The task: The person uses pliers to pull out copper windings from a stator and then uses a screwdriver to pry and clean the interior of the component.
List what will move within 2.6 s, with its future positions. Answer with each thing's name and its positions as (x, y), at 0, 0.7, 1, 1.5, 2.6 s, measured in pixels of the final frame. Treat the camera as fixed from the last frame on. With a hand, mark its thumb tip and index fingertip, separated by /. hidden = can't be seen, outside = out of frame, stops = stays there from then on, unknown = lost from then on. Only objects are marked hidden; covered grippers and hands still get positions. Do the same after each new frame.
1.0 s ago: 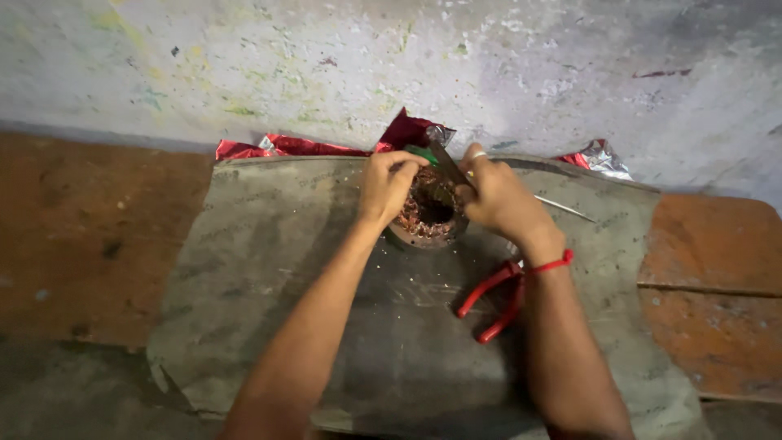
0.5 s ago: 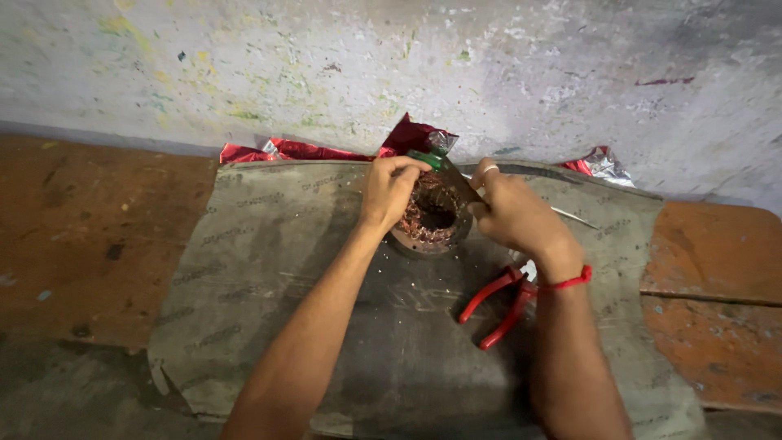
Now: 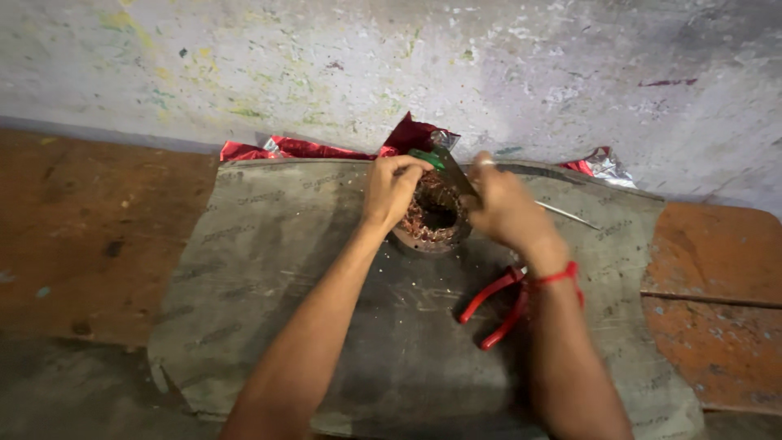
flat metal blade: (456, 175) (462, 181) (463, 182) (453, 171) (522, 136)
right hand: (468, 198)/(474, 169) (477, 201)/(480, 176) (481, 203)/(483, 182) (462, 191)/(474, 169) (519, 146)/(531, 127)

